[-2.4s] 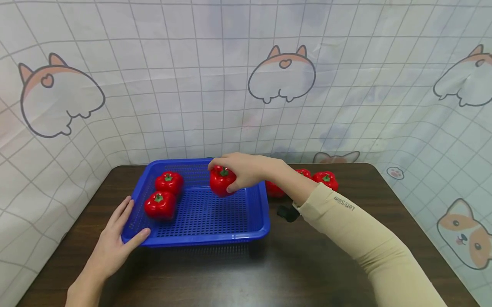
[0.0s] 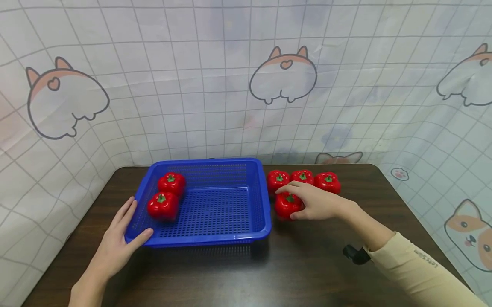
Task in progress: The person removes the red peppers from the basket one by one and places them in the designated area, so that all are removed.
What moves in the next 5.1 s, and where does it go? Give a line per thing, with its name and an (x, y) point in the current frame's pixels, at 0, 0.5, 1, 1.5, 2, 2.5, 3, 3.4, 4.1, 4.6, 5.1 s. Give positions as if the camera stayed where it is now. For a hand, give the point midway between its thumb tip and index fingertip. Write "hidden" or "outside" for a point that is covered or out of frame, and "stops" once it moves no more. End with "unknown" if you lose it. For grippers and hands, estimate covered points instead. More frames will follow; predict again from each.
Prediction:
right hand: (282, 204) (279, 204) (279, 201) (275, 193) (253, 177) (227, 177) (203, 186) (182, 198) (166, 208) (165, 211) (164, 213)

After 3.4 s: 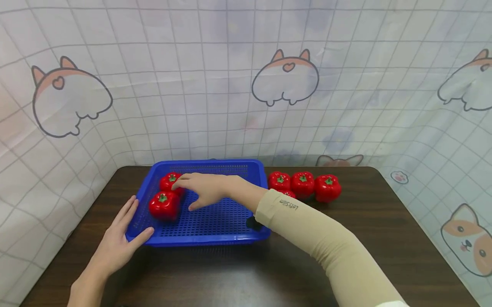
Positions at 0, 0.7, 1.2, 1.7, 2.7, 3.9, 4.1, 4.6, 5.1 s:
red bell pepper: (164, 206) (163, 207) (163, 209) (165, 214) (193, 215) (224, 204) (235, 195) (271, 182) (302, 182)
right hand: (183, 198) (167, 207) (167, 210) (165, 212) (191, 213) (221, 201) (232, 194) (266, 180) (296, 180)

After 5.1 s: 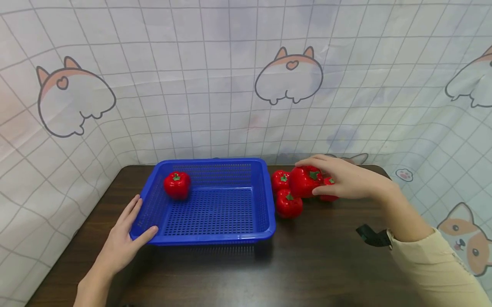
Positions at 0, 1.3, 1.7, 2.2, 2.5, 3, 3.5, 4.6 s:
red bell pepper: (306, 182) (317, 209) (315, 207) (313, 203) stops
right hand: (300, 180) (310, 206) (309, 204) (308, 201) (308, 198) (299, 184) (274, 175) (211, 176)

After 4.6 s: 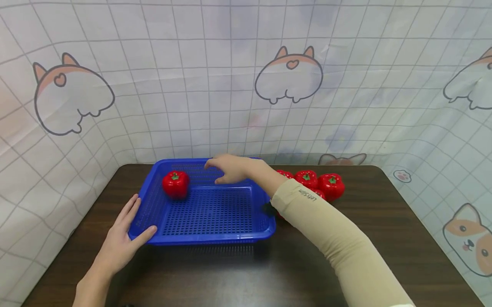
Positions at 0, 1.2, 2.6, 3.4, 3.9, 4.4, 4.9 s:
red bell pepper: (175, 184) (174, 187) (196, 199) (213, 198) (232, 196) (258, 190) (283, 180)
right hand: (210, 175) (178, 187) (193, 197) (212, 199) (229, 196) (253, 190) (278, 180)

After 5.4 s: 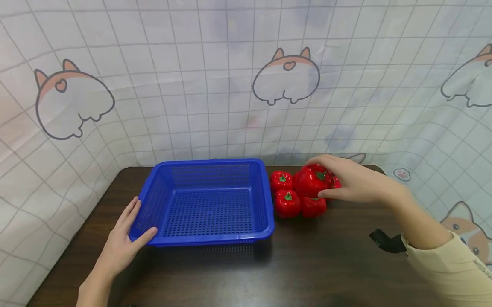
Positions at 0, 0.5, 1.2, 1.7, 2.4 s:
red bell pepper: (312, 181) (344, 189) (348, 211) (342, 208) hidden
right hand: (308, 180) (336, 187) (339, 207) (336, 205) unknown

